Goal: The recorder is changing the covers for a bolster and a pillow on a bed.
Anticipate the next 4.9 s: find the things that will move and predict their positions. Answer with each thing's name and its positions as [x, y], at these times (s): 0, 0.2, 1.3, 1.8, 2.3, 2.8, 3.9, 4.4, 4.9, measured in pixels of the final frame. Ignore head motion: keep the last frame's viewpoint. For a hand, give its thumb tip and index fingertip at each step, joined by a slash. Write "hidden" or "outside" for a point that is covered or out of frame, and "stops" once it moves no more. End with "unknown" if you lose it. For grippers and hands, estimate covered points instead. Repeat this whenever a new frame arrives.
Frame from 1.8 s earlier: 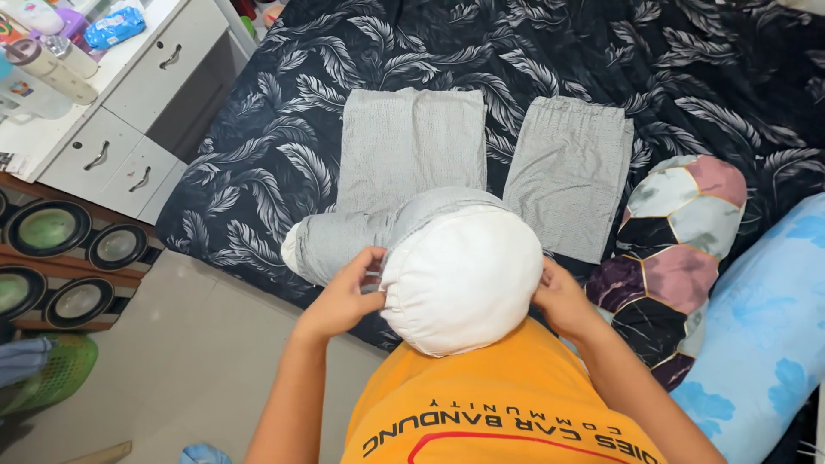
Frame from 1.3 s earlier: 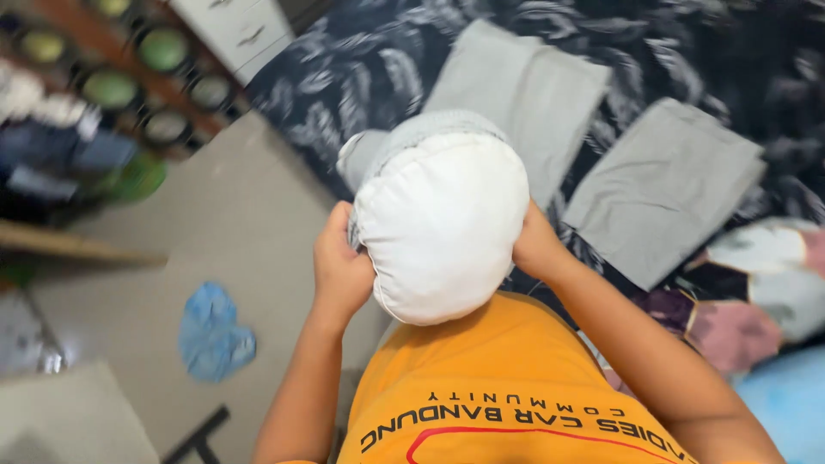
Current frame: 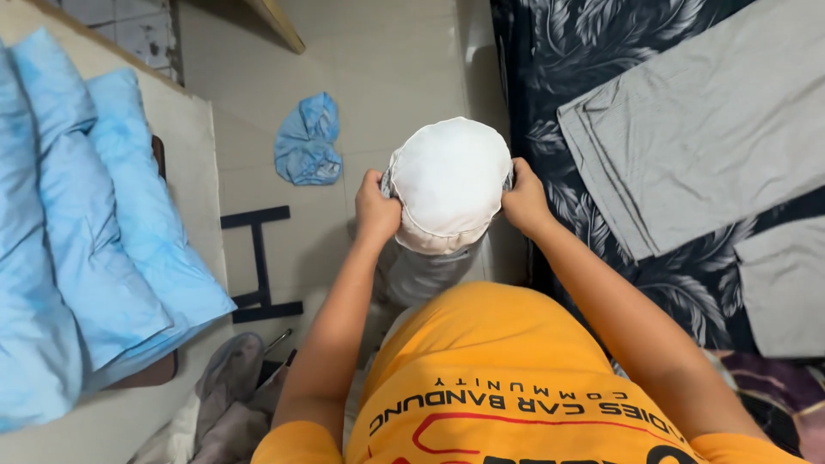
white bolster with grey drawstring cover: [445, 200] [449, 194] [482, 194] [481, 184] [495, 172] [486, 196] [460, 206] [466, 205] [473, 193]
left hand: [391, 197]/[385, 182] [408, 207]/[398, 189] [440, 186]/[432, 178] [441, 177]/[434, 167] [443, 162]/[439, 153] [437, 205]/[436, 192] [401, 199]/[399, 196] [405, 203]/[428, 165] [405, 175]/[437, 134]
right hand: [485, 184]/[497, 169] [479, 191]/[481, 183] [510, 219]/[502, 217] [512, 202]/[513, 204] [526, 206]/[546, 195] [537, 217]/[553, 182] [522, 222]/[515, 207] [525, 218]/[519, 189] [567, 209]/[568, 194]

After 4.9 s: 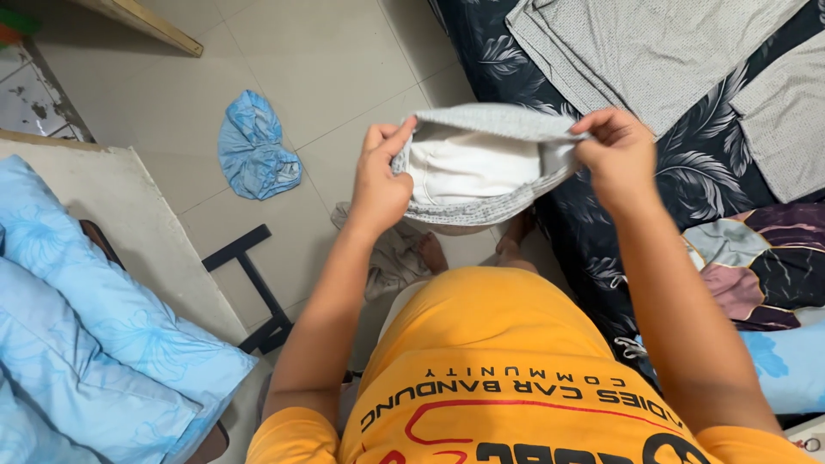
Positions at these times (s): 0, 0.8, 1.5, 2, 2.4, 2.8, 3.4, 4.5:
white bolster with grey drawstring cover: [474, 168] [476, 163] [466, 146] [472, 148] [464, 137] [479, 186] [471, 215] [578, 194]
left hand: [397, 179]/[414, 120] [410, 188]/[425, 136] [394, 161]/[397, 109] [428, 155]/[413, 104] [501, 165]/[505, 158] [468, 142]/[485, 141] [464, 150]/[484, 156] [642, 104]/[668, 112]
right hand: [580, 145]/[578, 129] [547, 170]/[532, 160] [539, 172]/[539, 166] [550, 157]/[564, 153] [532, 107]/[567, 115] [497, 150]/[494, 103] [459, 180]/[459, 177] [623, 150]/[608, 149]

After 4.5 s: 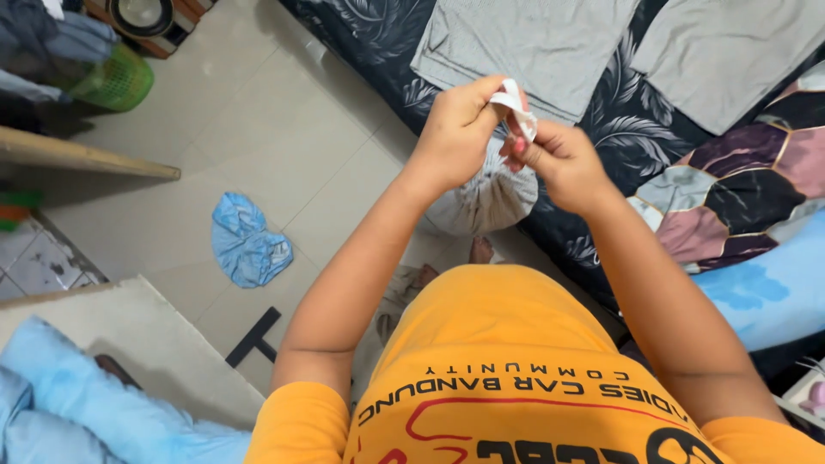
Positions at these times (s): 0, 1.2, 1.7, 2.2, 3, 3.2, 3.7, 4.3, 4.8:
white bolster with grey drawstring cover: [487, 196] [466, 190] [459, 188] [462, 196] [458, 202] [456, 200] [455, 186] stops
left hand: [498, 106]/[521, 106] [400, 150]/[402, 156] [379, 164]/[386, 167] [454, 198]/[460, 146] [452, 173]/[454, 148] [453, 162]/[468, 158] [407, 166]/[408, 171] [390, 184]/[387, 190] [375, 168]/[386, 173]
right hand: [517, 144]/[507, 146] [574, 104]/[567, 117] [538, 133]/[527, 140] [481, 166]/[472, 154] [475, 172]/[467, 164] [471, 164]/[469, 158] [505, 156]/[510, 157] [530, 162]/[531, 166] [528, 154]/[525, 161]

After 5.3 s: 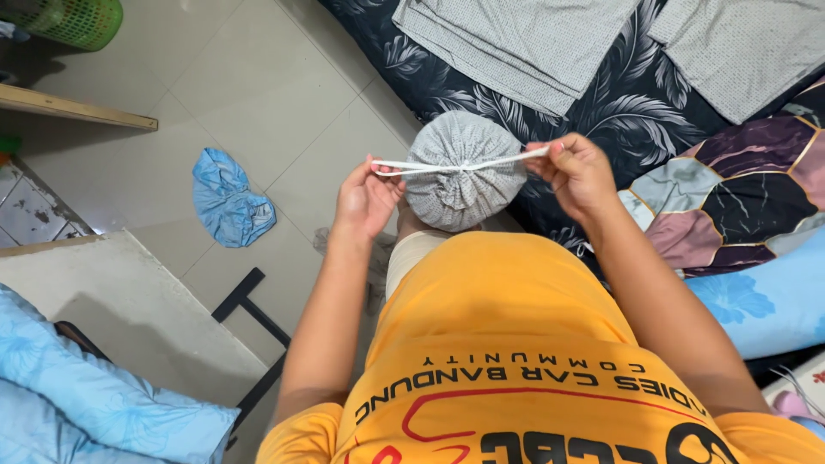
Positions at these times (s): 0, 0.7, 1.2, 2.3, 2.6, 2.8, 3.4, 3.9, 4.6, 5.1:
left hand: [368, 153]/[373, 167] [376, 148]/[380, 165] [365, 145]/[376, 162] [463, 129]/[465, 113] [470, 169]/[470, 124] [458, 157]/[460, 127] [431, 124]/[438, 139] [377, 146]/[391, 156] [376, 142]/[375, 153] [357, 165]/[369, 159]
right hand: [556, 139]/[554, 146] [556, 135]/[552, 151] [577, 130]/[574, 143] [475, 128]/[471, 125] [482, 133]/[474, 137] [482, 152]/[476, 145] [482, 142]/[487, 132] [548, 132]/[544, 144] [559, 123]/[566, 142] [495, 210]/[492, 129]

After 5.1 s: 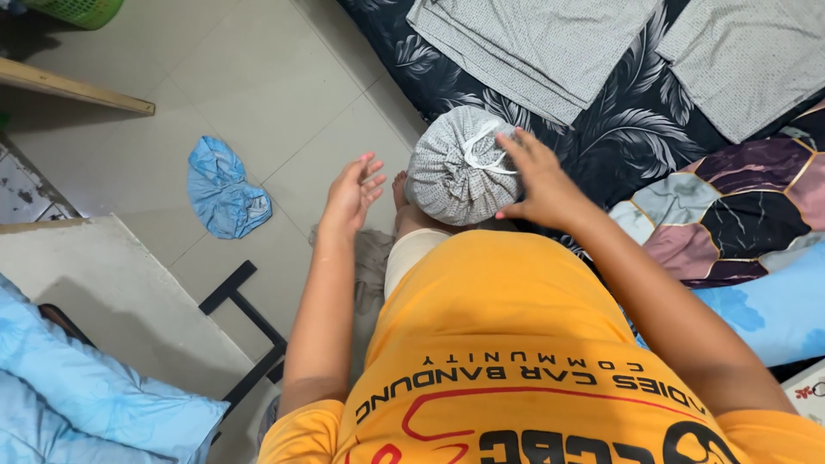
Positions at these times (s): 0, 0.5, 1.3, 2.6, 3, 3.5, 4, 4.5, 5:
white bolster with grey drawstring cover: [464, 166] [429, 151] [384, 81] [467, 107] [454, 105] [440, 98] [453, 173] [438, 170] [431, 136]
left hand: [362, 158]/[374, 154] [399, 190]/[379, 163] [383, 110]/[360, 100] [454, 216]/[413, 159] [452, 179]/[408, 130] [448, 159]/[439, 142] [386, 153]/[400, 155] [385, 159]/[381, 166] [367, 116]/[358, 121]
right hand: [497, 213]/[501, 133] [452, 168]/[454, 138] [459, 83]/[477, 13] outside/[418, 5] outside outside [501, 126]/[494, 136] [508, 146]/[499, 159] [488, 120]/[478, 134]

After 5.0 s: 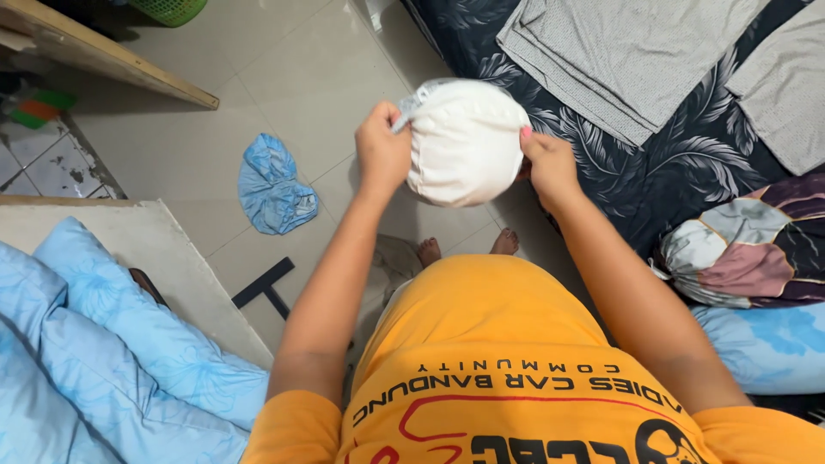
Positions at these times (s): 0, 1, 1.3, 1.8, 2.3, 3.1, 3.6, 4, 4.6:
white bolster with grey drawstring cover: [464, 143] [481, 82] [475, 98] [487, 107] [441, 128] [565, 97] [558, 76] [560, 86] [503, 94]
left hand: [405, 121]/[397, 126] [405, 61]/[391, 77] [414, 68]/[398, 85] [454, 76]/[435, 87] [387, 161]/[387, 159] [477, 107]/[477, 112] [462, 75]/[459, 87] [479, 72]/[492, 78] [495, 115]/[482, 141]
right hand: [520, 132]/[509, 145] [581, 23]/[579, 30] [562, 57]/[562, 63] [512, 127]/[544, 33] [474, 97]/[477, 83] [627, 46]/[639, 11] outside [623, 38]/[643, 6] [539, 63]/[550, 47]

